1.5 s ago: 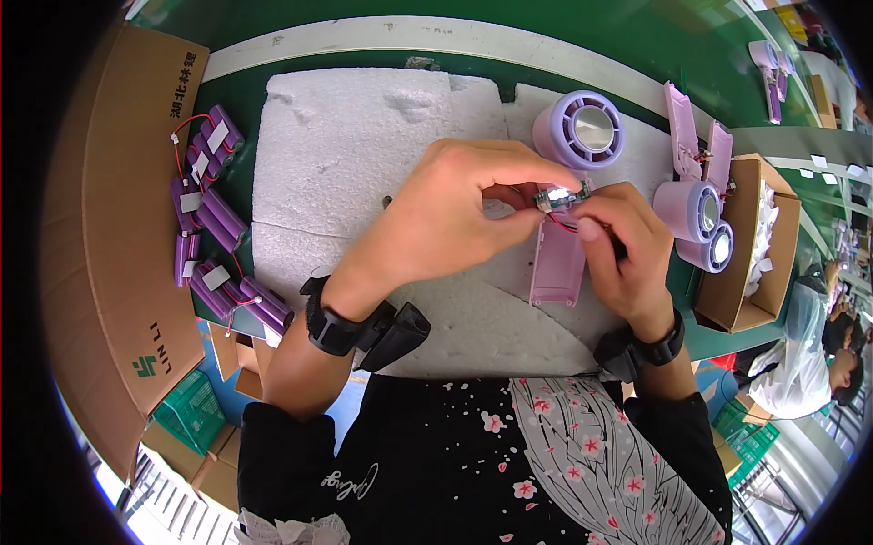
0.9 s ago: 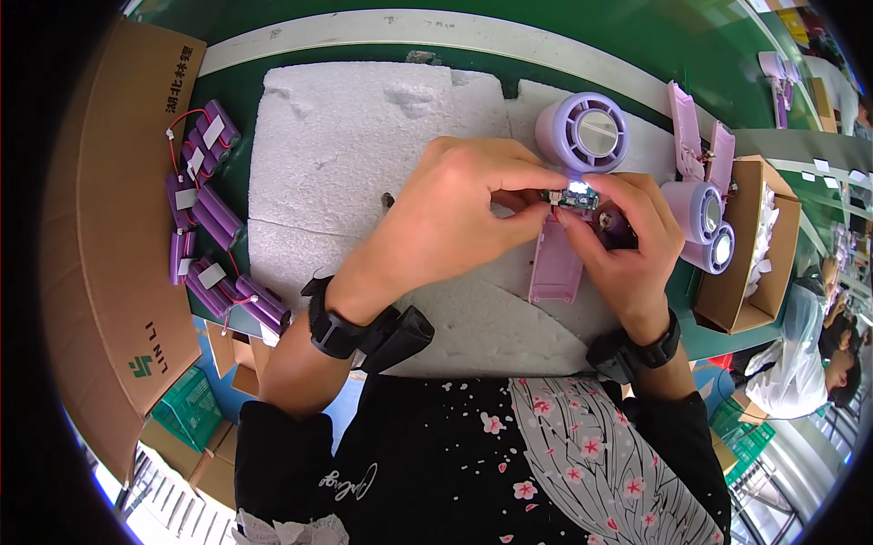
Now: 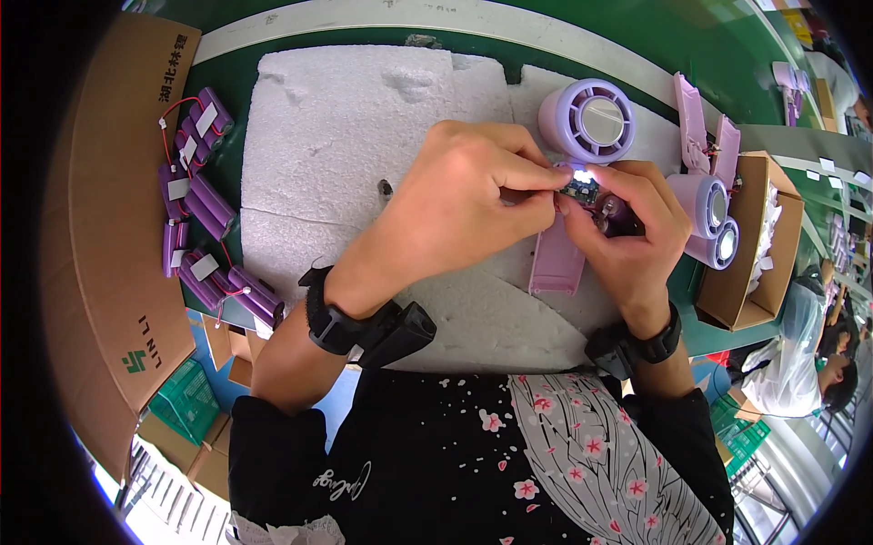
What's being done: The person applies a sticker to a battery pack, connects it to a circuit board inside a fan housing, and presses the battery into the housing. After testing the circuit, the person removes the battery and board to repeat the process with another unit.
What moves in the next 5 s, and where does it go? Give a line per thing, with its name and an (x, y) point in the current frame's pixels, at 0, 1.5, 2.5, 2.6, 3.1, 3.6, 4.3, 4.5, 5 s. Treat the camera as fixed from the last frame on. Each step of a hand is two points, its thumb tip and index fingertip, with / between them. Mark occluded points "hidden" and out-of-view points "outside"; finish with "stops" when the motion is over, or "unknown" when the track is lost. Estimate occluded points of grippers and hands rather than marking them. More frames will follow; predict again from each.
lilac handheld fan housing: (577, 166) (577, 177) (577, 176) (577, 175) (540, 130) (541, 137) (548, 125) (546, 125) (553, 130)
purple battery pack: (617, 215) (627, 236) (624, 225) (621, 239) (590, 207) (581, 205) (584, 202) (584, 199) (604, 202)
small green circuit board: (581, 188) (576, 202) (571, 211) (575, 208) (534, 155) (535, 160) (540, 150) (540, 149) (546, 151)
left hand: (536, 192)/(563, 174) (540, 204)/(575, 175) (535, 200)/(587, 192) (536, 200)/(587, 190) (494, 167)/(548, 145) (503, 173)/(548, 150) (513, 165)/(554, 141) (515, 162)/(554, 140) (521, 169)/(556, 143)
right hand: (565, 202)/(589, 166) (590, 216)/(600, 194) (578, 226)/(597, 179) (578, 246)/(592, 181) (610, 226)/(608, 193) (587, 228)/(599, 219) (597, 221)/(604, 210) (601, 214)/(606, 201) (797, 242)/(800, 232)

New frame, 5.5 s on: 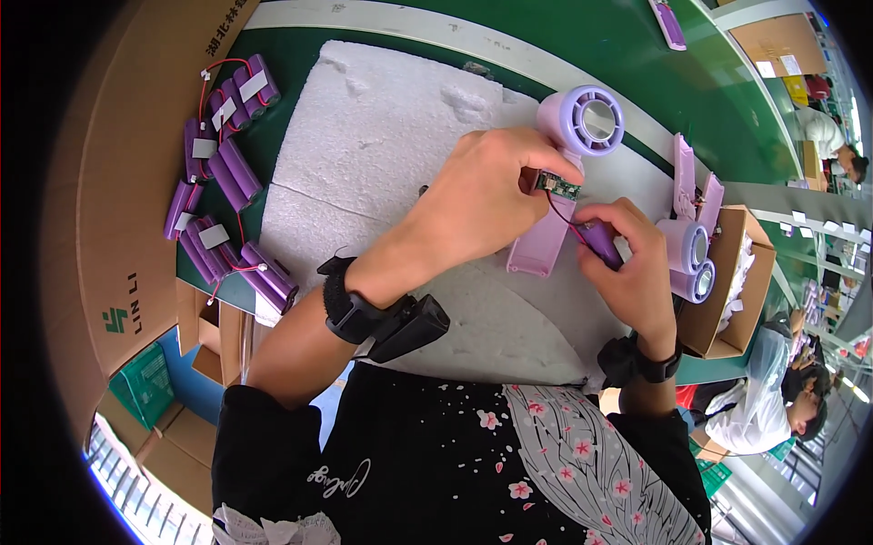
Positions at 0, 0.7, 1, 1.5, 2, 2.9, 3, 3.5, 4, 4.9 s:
lilac handheld fan housing: (566, 163) (573, 161) (569, 163) (572, 159) (568, 160) (560, 163) (558, 162) (561, 159) (567, 164) (580, 190)
purple battery pack: (600, 243) (625, 265) (565, 283) (541, 257) (543, 248) (547, 242) (546, 241) (546, 233) (540, 233) (545, 264)
small green circuit board: (557, 185) (557, 192) (556, 194) (568, 198) (567, 197) (567, 194) (560, 196) (560, 190) (558, 189) (553, 215)
left hand: (529, 192)/(569, 174) (536, 206)/(573, 178) (537, 205)/(570, 179) (543, 200)/(576, 180) (543, 196)/(580, 179) (541, 201)/(571, 179) (542, 209)/(570, 180) (535, 235)/(571, 178) (527, 235)/(566, 180) (539, 250)/(577, 204)
right hand: (581, 259)/(583, 212) (623, 339)/(602, 210) (557, 340)/(569, 231) (541, 297)/(554, 237) (543, 290)/(557, 230) (546, 277)/(594, 263) (545, 277)/(592, 263) (538, 275)/(585, 264) (536, 274)/(578, 253) (548, 249)/(558, 223)

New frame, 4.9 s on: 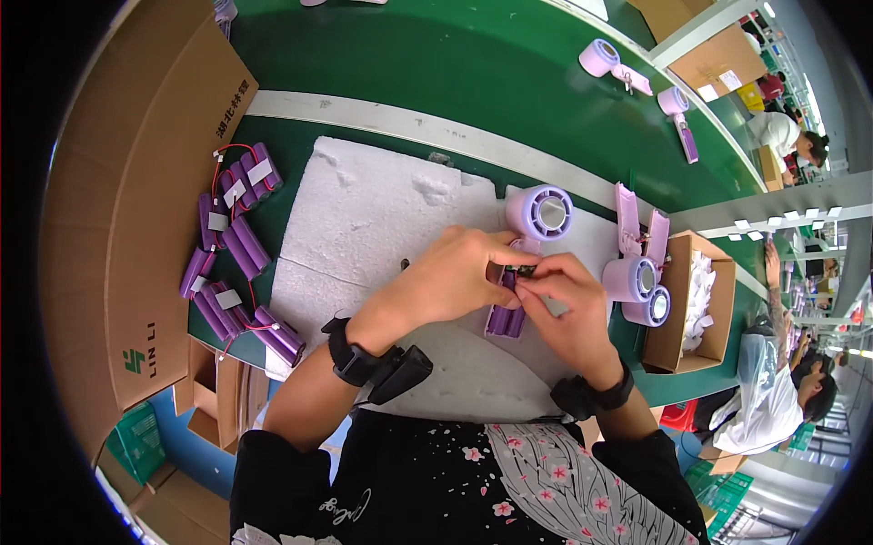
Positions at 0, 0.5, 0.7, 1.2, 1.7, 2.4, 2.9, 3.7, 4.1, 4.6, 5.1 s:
lilac handheld fan housing: (528, 248) (534, 97) (524, 59) stops
lilac handheld fan housing: (611, 67) (611, 67) (611, 67) (662, 101) (494, 210) (489, 244) (502, 312) (534, 259) stops
purple battery pack: (509, 311) (528, 126) (533, 80) stops
purple battery pack: (278, 335) (278, 335) (278, 335) (278, 335) (278, 335) (303, 323) (350, 243) (554, 299) (545, 309) (538, 309) (564, 301)
left hand: (510, 304)/(539, 261) (497, 241)/(511, 189) (500, 242)/(512, 201) (537, 258)/(547, 236) (569, 231)/(555, 208) (556, 276)/(560, 249) (538, 270)/(543, 250) (506, 292)/(519, 272) (492, 293)/(510, 273) (486, 296)/(512, 289) (487, 297)/(513, 285)
right hand: (519, 303)/(525, 279) (520, 188)/(536, 145) (586, 81)/(597, 56) (672, 126)/(676, 119) (594, 244)/(601, 242) (324, 328)/(308, 277) (399, 246)/(371, 191) (525, 290)/(543, 287) (522, 307)/(534, 298) (516, 303)/(528, 300) (520, 296)/(536, 280)

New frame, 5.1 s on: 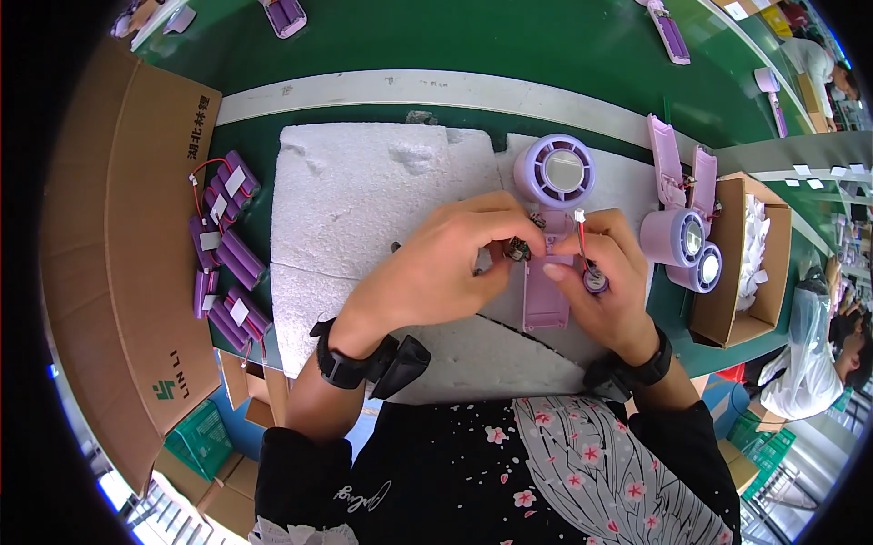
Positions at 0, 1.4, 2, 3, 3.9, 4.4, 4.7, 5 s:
purple battery pack: (593, 277) (599, 272) (595, 274) hidden (586, 267) (587, 263) (590, 256) (594, 255)
small green circuit board: (518, 249) (511, 246) (516, 245) (537, 241) (553, 239) (555, 240) (557, 235) (549, 229)
left hand: (508, 271)/(535, 255) (510, 267)/(527, 243) (506, 273)/(520, 244) (507, 260)/(538, 232) (514, 248)/(540, 226) (520, 250)/(540, 231) (521, 249)/(547, 225) (527, 252)/(543, 219)
right hand: (546, 266)/(561, 248) (551, 268)/(552, 254) (550, 267)/(552, 257) (547, 269)/(548, 249) (544, 258)/(556, 219) (548, 257)/(553, 220) (549, 247)/(559, 218) (554, 239)/(569, 223)

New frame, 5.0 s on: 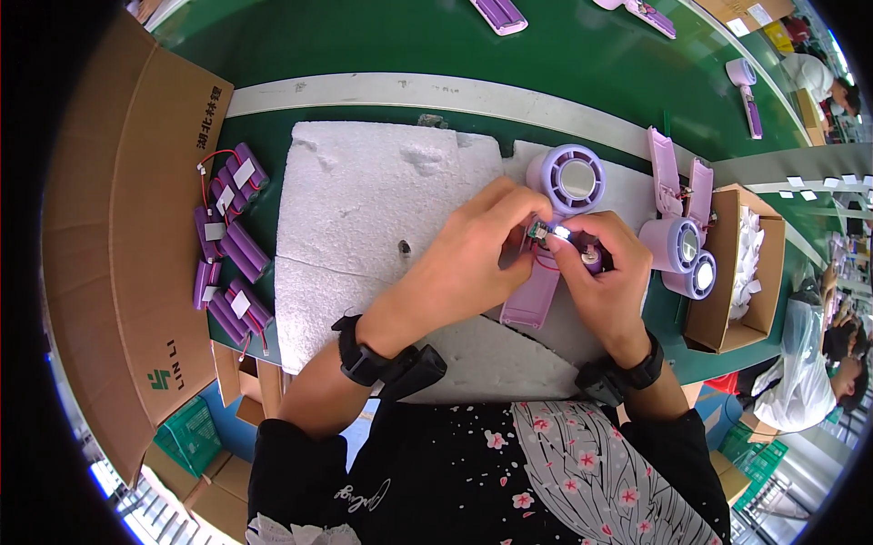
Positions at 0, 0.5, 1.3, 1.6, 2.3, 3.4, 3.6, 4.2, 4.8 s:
lilac handheld fan housing: (554, 222) (550, 222) (550, 227) (554, 230) (554, 230) (556, 230) (555, 229) (554, 231) (531, 207)
purple battery pack: (591, 256) (587, 259) (585, 271) (591, 274) (590, 276) (593, 276) (594, 276) (597, 264) (584, 262)
small green circuit board: (548, 232) (550, 233) (545, 244) (549, 248) (548, 249) (552, 251) (551, 250) (550, 256) (525, 227)
left hand: (526, 253)/(543, 222) (514, 245)/(513, 237) (521, 254)/(542, 223) (524, 262)/(543, 230) (519, 262)/(543, 231) (520, 256)/(549, 228) (520, 255)/(547, 228) (520, 249)/(558, 238) (501, 242)/(540, 217)
right hand: (552, 242)/(567, 226) (553, 240)/(568, 236) (550, 252)/(559, 236) (557, 257)/(565, 243) (557, 263)/(565, 247) (561, 261)/(572, 244) (560, 259)/(570, 242) (561, 250)/(581, 239) (575, 275)/(572, 240)

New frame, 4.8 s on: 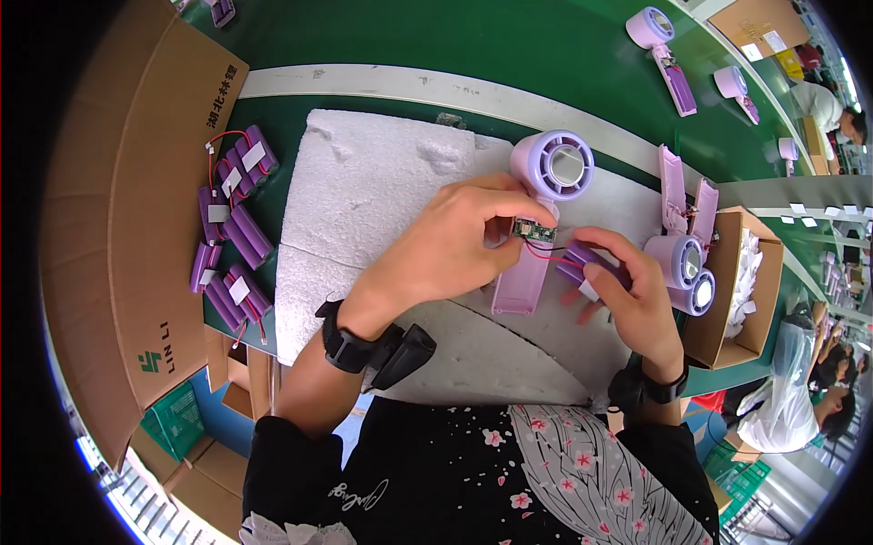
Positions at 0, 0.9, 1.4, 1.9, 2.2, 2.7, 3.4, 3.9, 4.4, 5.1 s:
lilac handheld fan housing: (542, 211) (548, 212) (534, 209) (530, 212) (530, 209) (524, 209) (529, 210) (532, 212) (533, 213) (539, 213)
purple battery pack: (591, 270) (585, 260) (574, 257) (579, 262) (579, 262) (556, 296) (555, 321) (525, 307) (523, 298) (531, 285)
white sticker backing paper: (589, 289) (597, 260) (586, 258) hidden hidden hidden hidden hidden hidden hidden
left hand: (510, 244)/(550, 222) (517, 244)/(555, 228) (504, 242)/(545, 226) (501, 240)/(540, 224) (497, 240)/(535, 221) (493, 241)/(532, 222) (509, 251)/(538, 220) (511, 245)/(543, 223) (516, 245)/(548, 223) (520, 243)/(551, 221)
right hand: (580, 282)/(579, 247) (596, 280)/(602, 271) (587, 281)/(593, 274) (640, 279)/(650, 273) (720, 277)/(737, 255) (549, 320)/(542, 240) (551, 361)/(542, 272) (527, 342)/(522, 274) (529, 339)/(526, 272) (537, 322)/(541, 272)

